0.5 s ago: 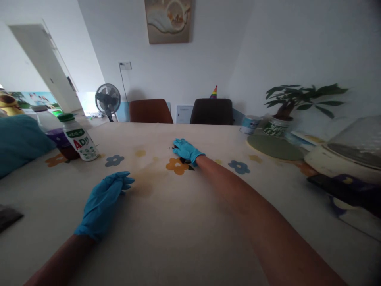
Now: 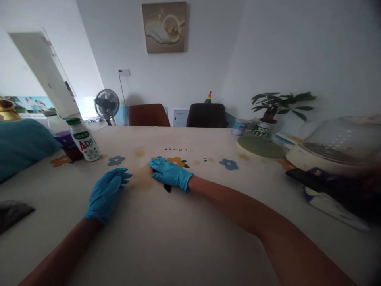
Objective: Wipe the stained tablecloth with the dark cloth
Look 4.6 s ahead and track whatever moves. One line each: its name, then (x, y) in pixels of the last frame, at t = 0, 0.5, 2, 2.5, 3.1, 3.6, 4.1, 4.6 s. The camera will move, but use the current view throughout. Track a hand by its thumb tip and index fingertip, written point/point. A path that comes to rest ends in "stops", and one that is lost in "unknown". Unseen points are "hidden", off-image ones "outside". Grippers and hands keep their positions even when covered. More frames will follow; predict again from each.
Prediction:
dark wiping cloth: (164, 178) (210, 175) (176, 166) (196, 163) (185, 205) (154, 182) (146, 155) (130, 173)
left hand: (125, 175)/(125, 171) (121, 177)/(122, 171) (114, 171)/(113, 166) (116, 173)/(116, 166) (117, 173)/(117, 167) (116, 172)/(116, 166) (110, 167)/(112, 164) (94, 166)/(96, 164)
right hand: (153, 176)/(148, 164) (200, 169)/(194, 160) (169, 159)/(164, 152) (187, 156)/(187, 149) (169, 204)/(160, 186) (143, 180)/(137, 170) (140, 151)/(142, 146) (118, 173)/(109, 166)

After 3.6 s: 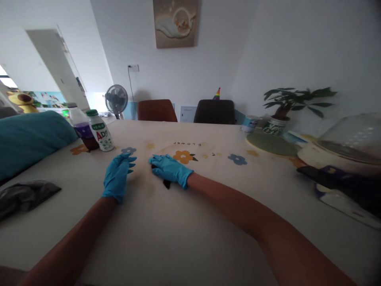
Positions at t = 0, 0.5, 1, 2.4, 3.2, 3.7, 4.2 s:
dark wiping cloth: (163, 174) (155, 148) (140, 164) (186, 156) (142, 178) (126, 161) (178, 147)
left hand: (130, 161)/(129, 156) (125, 156)/(126, 154) (111, 154)/(111, 154) (106, 158)/(105, 153) (108, 157)/(109, 152) stops
right hand: (153, 171)/(147, 162) (149, 144)/(152, 140) (130, 163)/(122, 157) (183, 153)/(177, 151) (128, 188)/(128, 182) (117, 165)/(116, 160) (168, 149)/(170, 142)

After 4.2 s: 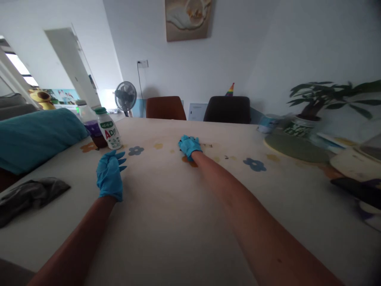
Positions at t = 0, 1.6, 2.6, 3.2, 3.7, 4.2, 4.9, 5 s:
dark wiping cloth: (187, 147) (248, 179) hidden (171, 154) (234, 166) (233, 179) (145, 168) (142, 166)
left hand: (117, 158)/(116, 153) (127, 164)/(126, 157) (136, 160)/(133, 156) (129, 162)/(129, 156) (129, 164)/(128, 157) (131, 163)/(132, 156) (124, 160)/(122, 152) (123, 160)/(122, 152)
right hand: (176, 149)/(179, 142) (240, 177)/(233, 169) unknown

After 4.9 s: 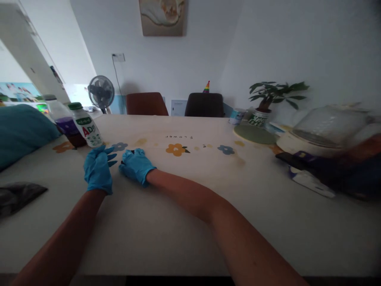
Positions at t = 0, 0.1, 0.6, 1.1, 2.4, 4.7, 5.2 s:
dark wiping cloth: (130, 163) (127, 162) (162, 168) (223, 176) (120, 153) (139, 139) (174, 136)
left hand: (108, 155)/(105, 148) (107, 155)/(104, 148) (109, 156)/(108, 149) (106, 156)/(103, 149) (96, 151)/(94, 148) (135, 166)/(133, 171) (127, 162)/(128, 168)
right hand: (118, 166)/(124, 161) (116, 165)/(122, 161) (153, 171)/(149, 169) (217, 175)/(208, 164) (108, 157)/(111, 153) (131, 142)/(132, 135) (164, 140)/(165, 135)

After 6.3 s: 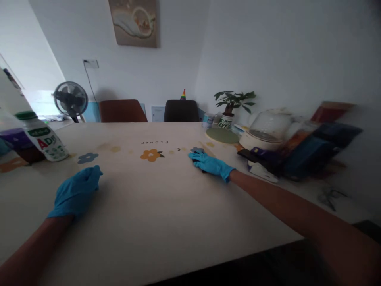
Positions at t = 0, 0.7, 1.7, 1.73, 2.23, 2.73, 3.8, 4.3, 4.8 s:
dark wiping cloth: (199, 163) (203, 165) (160, 143) (157, 144) (146, 157) (202, 159) (120, 179) (120, 175) (145, 164)
left hand: (94, 170)/(98, 177) (94, 172)/(97, 176) (99, 172)/(101, 177) (100, 172)/(101, 177) (96, 170)/(98, 176) (96, 168)/(100, 176) (72, 164)/(76, 157) (76, 164)/(79, 157) (100, 166)/(109, 161)
right hand: (190, 164)/(186, 157) (197, 162)/(192, 156) (150, 143)/(150, 141) (150, 143)/(150, 141) (141, 158)/(137, 152) (200, 157)/(191, 153) (107, 182)/(114, 174) (111, 176)/(103, 170) (160, 150)/(159, 153)

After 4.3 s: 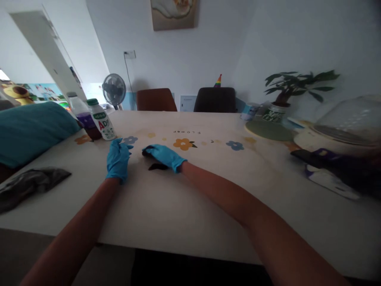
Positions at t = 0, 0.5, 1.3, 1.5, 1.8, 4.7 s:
dark wiping cloth: (154, 160) (178, 153) (177, 151) (171, 151) (177, 162) (158, 147)
left hand: (123, 145)/(124, 140) (141, 150)/(147, 146) (172, 140)/(175, 135) (189, 152)/(185, 144) (196, 164)/(194, 160) (167, 143)/(164, 144)
right hand: (147, 159)/(142, 154) (194, 141)/(191, 144) (249, 132)/(225, 139) (250, 134)/(226, 141) (250, 136)/(224, 142) (307, 121)/(267, 126)

